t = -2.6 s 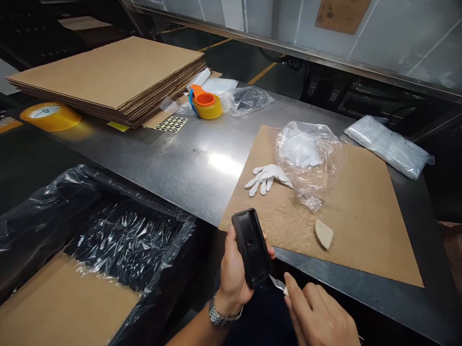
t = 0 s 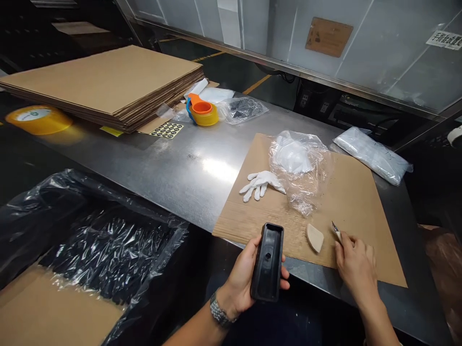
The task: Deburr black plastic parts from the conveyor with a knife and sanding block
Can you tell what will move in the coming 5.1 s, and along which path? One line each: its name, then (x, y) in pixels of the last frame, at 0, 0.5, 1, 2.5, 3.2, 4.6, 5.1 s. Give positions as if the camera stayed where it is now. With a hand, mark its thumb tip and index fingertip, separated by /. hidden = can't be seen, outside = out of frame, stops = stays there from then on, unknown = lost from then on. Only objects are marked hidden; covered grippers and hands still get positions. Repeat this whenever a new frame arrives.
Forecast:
black plastic case part: (268, 261) (278, 270) (281, 297) (305, 282) (297, 288) (298, 289) (297, 292)
cream-handled knife: (342, 241) (346, 255) stops
left hand: (265, 236)/(286, 259) (280, 249)/(292, 263) (280, 258)/(302, 304) (295, 291)/(291, 299) (310, 323)/(294, 329) (301, 312)/(294, 331) (300, 315)/(296, 333)
right hand: (340, 243)/(340, 234) (263, 307)/(261, 290) (298, 249)/(287, 245) (303, 251)/(296, 234) (291, 260)/(287, 239) stops

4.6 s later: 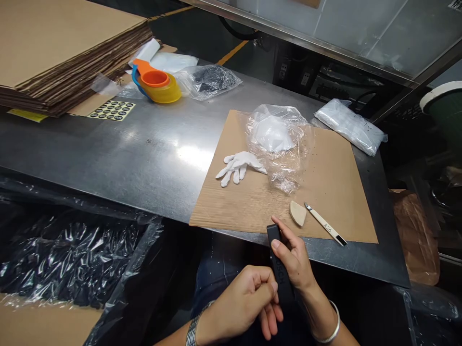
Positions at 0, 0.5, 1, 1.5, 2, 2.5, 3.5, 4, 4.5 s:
black plastic case part: (280, 263) (280, 265) (283, 262) (286, 258) (285, 259) (283, 259) (289, 257) (291, 256) hidden
left hand: (283, 283)/(277, 301) (283, 286)/(279, 302) (282, 273)/(278, 286) (281, 275)/(275, 292) (280, 275)/(276, 296) (277, 275)/(273, 297) (287, 276)/(278, 284) (294, 300)/(280, 286) (283, 276)/(279, 271)

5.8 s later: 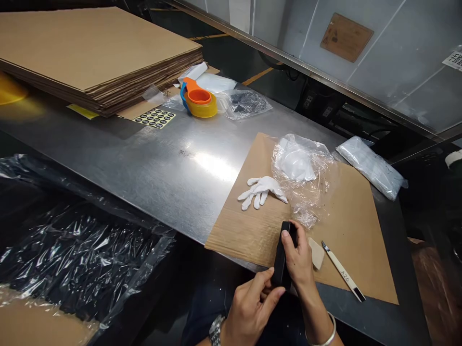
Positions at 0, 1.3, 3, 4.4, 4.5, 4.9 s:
small clear plastic bag: hidden hidden hidden (313, 172) (309, 184) (300, 222)
left hand: (278, 291)/(278, 272) (279, 299)/(280, 304) unknown
right hand: (286, 231)/(288, 222) (292, 231)/(284, 222) (298, 173)/(299, 168) (312, 166)/(307, 166) (319, 176)/(308, 182) (322, 220)/(297, 226)

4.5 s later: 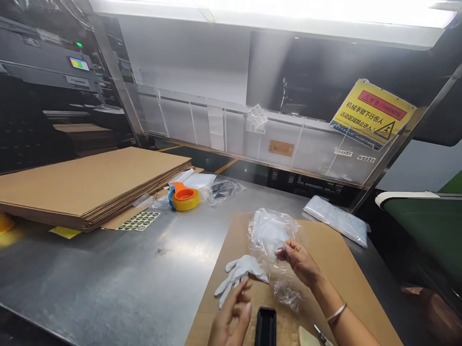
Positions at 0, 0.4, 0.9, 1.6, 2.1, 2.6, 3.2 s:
black plastic case part: (266, 329) (266, 329) (266, 329) (266, 329) outside outside outside
small clear plastic bag: (279, 255) (272, 303) outside (254, 326) (234, 324) (234, 334) outside
right hand: (283, 245)/(278, 252) (287, 293)/(272, 309) (267, 333)/(277, 345) outside outside outside outside/(248, 336)

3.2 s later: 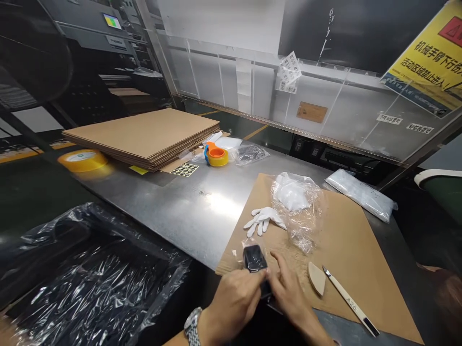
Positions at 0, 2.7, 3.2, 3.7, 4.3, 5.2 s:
beige wedge sanding block: (317, 279) hidden hidden (320, 272) (303, 312) (294, 297)
black plastic case part: hidden outside (425, 218) (288, 275) (301, 320) (273, 308)
right hand: (270, 273)/(268, 256) outside (439, 230)/(437, 219) (316, 278)/(314, 265) (306, 327)/(296, 292) unknown

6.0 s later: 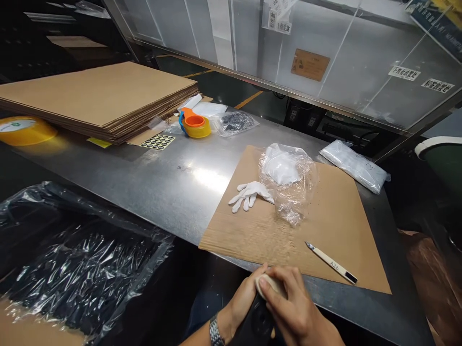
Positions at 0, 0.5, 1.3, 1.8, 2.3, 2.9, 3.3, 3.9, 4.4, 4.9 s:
cream-handled knife: (331, 262) (331, 262) (331, 262) (331, 262) (331, 262) (331, 262) (331, 262) (331, 262) (331, 262) (309, 278)
beige wedge sanding block: (266, 286) (272, 304) (243, 329) (252, 322) (271, 278) (288, 241) stops
black plastic case part: (258, 320) (251, 315) (248, 291) (236, 293) (233, 292) (239, 297) (243, 301) (267, 290) (259, 278) (247, 266)
left hand: (266, 262)/(279, 298) (262, 263)/(280, 289) (247, 252)/(266, 265) (234, 244)/(246, 248) (228, 241)/(241, 239) (243, 246)/(259, 242) (252, 249)/(272, 248) (261, 255)/(266, 251) (252, 253)/(273, 264) (237, 243)/(260, 248)
right hand: (282, 299)/(267, 277) (278, 306)/(262, 291) (243, 326)/(236, 313) (248, 331)/(240, 313) unknown

